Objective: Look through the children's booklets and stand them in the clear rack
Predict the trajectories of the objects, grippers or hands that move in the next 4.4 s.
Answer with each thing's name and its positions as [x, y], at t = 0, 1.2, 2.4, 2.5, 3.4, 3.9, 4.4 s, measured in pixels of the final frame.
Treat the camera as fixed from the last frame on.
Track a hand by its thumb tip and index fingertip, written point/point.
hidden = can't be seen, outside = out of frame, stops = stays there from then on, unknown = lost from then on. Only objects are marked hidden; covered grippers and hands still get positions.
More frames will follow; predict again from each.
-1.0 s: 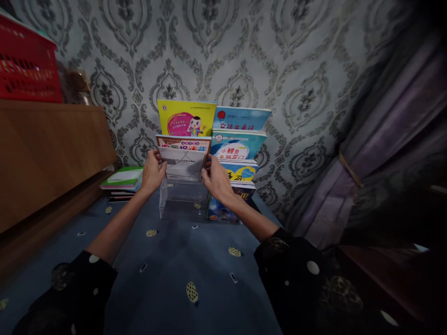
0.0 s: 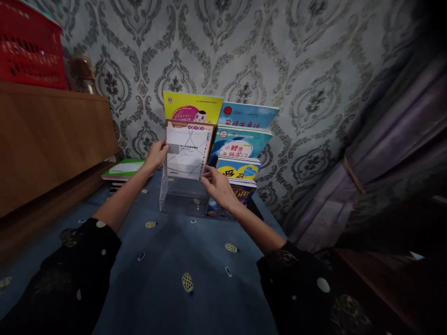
right hand: [202, 178]/[200, 166] [206, 236]/[202, 234] stops

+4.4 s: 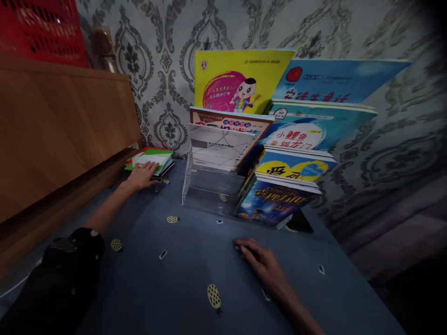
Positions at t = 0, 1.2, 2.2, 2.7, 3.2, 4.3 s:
green children's picture booklet: [149, 162] [148, 237] [226, 288] [230, 290] [229, 289] [231, 295]
left hand: [157, 178]/[159, 166] [152, 211]/[155, 200] [213, 240]/[210, 222] [216, 240]/[213, 225] [223, 246]/[218, 226] [245, 260]/[243, 234]
right hand: [239, 246]/[231, 243] [238, 247]/[229, 244] [245, 243]/[235, 237] [245, 244]/[236, 240] [245, 244]/[236, 240] [256, 234]/[247, 225]

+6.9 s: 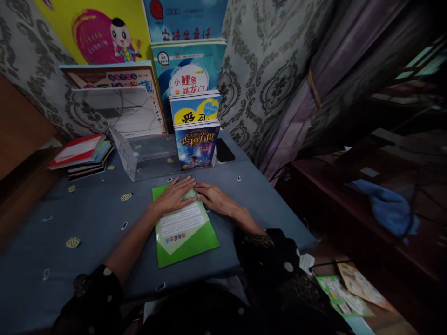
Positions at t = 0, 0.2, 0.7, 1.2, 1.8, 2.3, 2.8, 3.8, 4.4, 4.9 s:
green children's picture booklet: [182, 221] [182, 224] [182, 222] [180, 214] [180, 214] [179, 214] [179, 213] [175, 208] stops
left hand: [197, 199]/[198, 183] [197, 201]/[199, 184] [195, 199]/[198, 185] [193, 193]/[195, 180] [193, 196]/[195, 183] [201, 207]/[203, 193] [200, 210]/[203, 193] [199, 210]/[200, 193] [201, 214]/[202, 196] [203, 220]/[204, 202]
right hand: [196, 195]/[190, 193] [196, 197]/[190, 193] [193, 215]/[189, 189] [189, 213]/[186, 187] [190, 210]/[188, 190] [197, 229]/[193, 200] [203, 240]/[194, 202] [200, 233]/[192, 202] [200, 232]/[193, 204] [198, 231]/[195, 211]

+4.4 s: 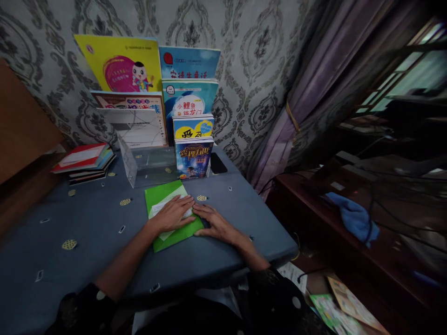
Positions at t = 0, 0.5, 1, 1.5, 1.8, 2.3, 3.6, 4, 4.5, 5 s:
left hand: [196, 219]/[197, 203] [198, 225]/[199, 209] [200, 230]/[201, 213] [204, 238]/[205, 218] [204, 240]/[206, 221] [207, 249]/[209, 225] [196, 255]/[196, 236] [176, 265]/[181, 244] [158, 272]/[165, 250] [155, 270]/[163, 259]
right hand: [194, 237]/[188, 210] [192, 235]/[190, 216] [193, 233]/[193, 223] [197, 233]/[196, 229] [206, 236]/[197, 230] [209, 237]/[201, 233] [205, 241]/[196, 232] [205, 242]/[197, 236] [196, 245]/[187, 240] [150, 263]/[144, 252]

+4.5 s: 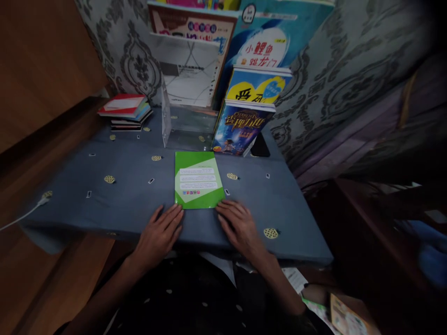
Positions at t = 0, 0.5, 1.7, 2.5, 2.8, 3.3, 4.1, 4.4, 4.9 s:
green children's picture booklet: [198, 179] [198, 179] [200, 182] [206, 223] [209, 222] [214, 205] [195, 178] [193, 186] [193, 185]
left hand: [179, 226]/[188, 210] [176, 223]/[184, 217] [180, 224]/[188, 210] [182, 239]/[200, 229] [188, 233]/[201, 225] [190, 205]/[194, 199] [173, 150]/[173, 144] [177, 175]/[176, 163] [183, 169]/[180, 158]
right hand: [219, 217]/[211, 209] [174, 217]/[168, 206] [178, 165]/[174, 159] [178, 205]/[170, 194] [200, 204]/[190, 192] [229, 205]/[219, 194] [223, 181]/[219, 187] [219, 186]/[214, 183] [209, 181]/[205, 173]

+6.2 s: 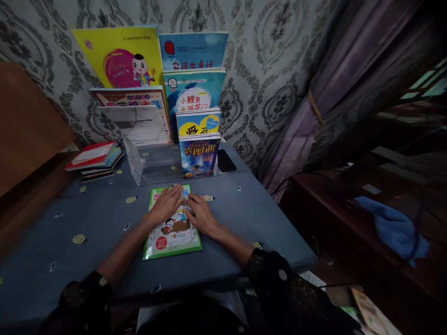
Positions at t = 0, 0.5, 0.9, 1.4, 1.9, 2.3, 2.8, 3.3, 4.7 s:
left hand: [182, 198]/[184, 189] [188, 195]/[193, 186] [187, 194]/[193, 189] [189, 199]/[195, 197] [190, 206]/[197, 202] [192, 214]/[197, 208] [194, 233]/[200, 222] [199, 268]/[204, 243] [152, 280]/[158, 260]
right hand: [184, 209]/[180, 202] [186, 211]/[181, 202] [188, 215]/[183, 207] [189, 215]/[184, 209] [191, 220]/[185, 214] [192, 228]/[185, 218] [196, 245]/[188, 233] [204, 271]/[191, 259] [198, 266]/[188, 262]

